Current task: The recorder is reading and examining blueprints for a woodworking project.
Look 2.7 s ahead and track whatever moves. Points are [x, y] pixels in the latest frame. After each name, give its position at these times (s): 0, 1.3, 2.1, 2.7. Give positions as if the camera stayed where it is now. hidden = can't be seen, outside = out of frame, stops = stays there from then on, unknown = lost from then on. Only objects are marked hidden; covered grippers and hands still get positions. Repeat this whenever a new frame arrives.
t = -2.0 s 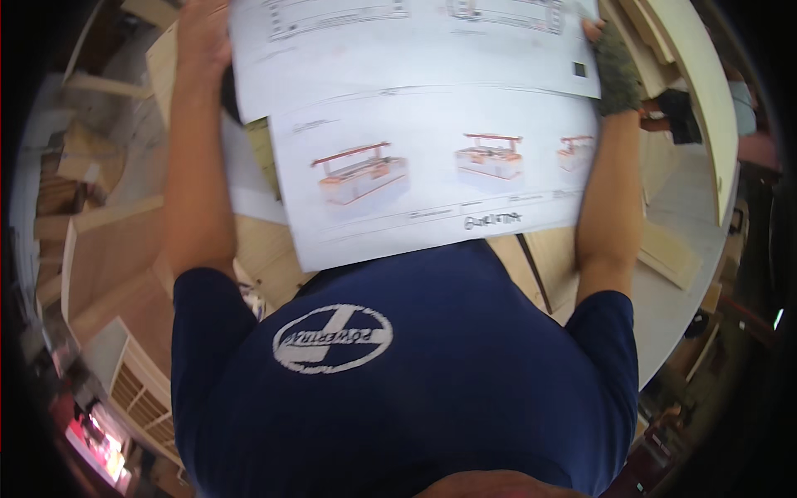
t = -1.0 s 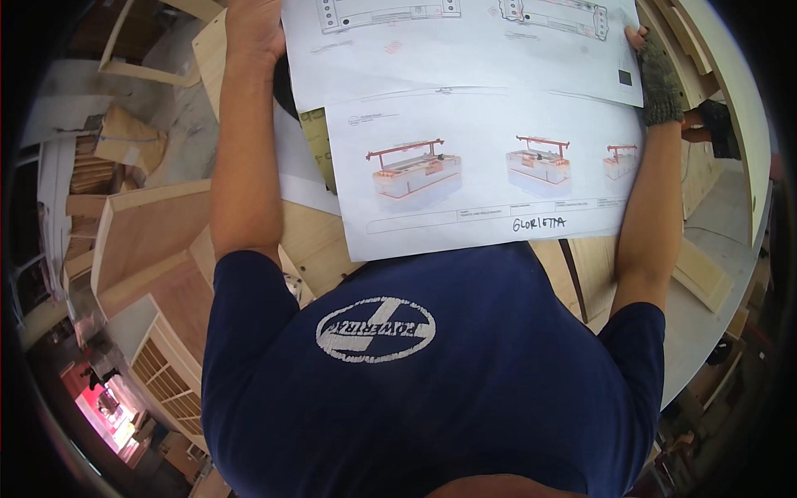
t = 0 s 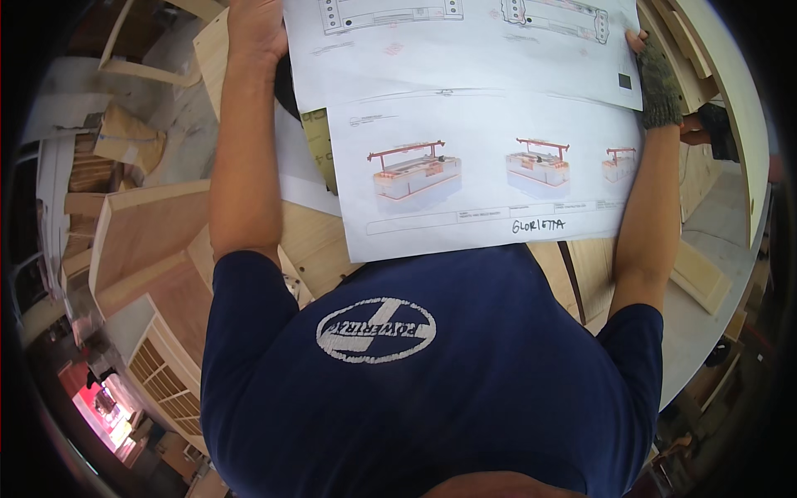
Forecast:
white blueprint sheets with plan drawings: [472, 24] [472, 4] stops

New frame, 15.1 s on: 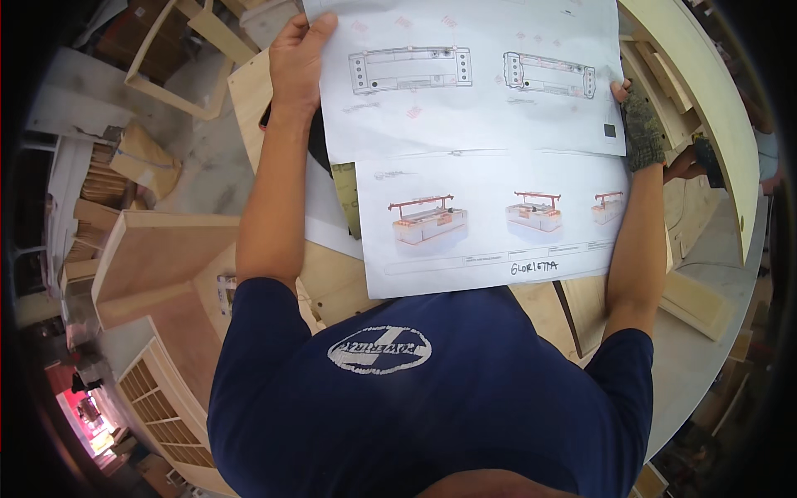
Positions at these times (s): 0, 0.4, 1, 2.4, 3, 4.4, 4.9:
white blueprint sheets with plan drawings: [481, 68] [482, 70] [479, 67] [485, 68] [483, 71] [481, 87] [473, 86]

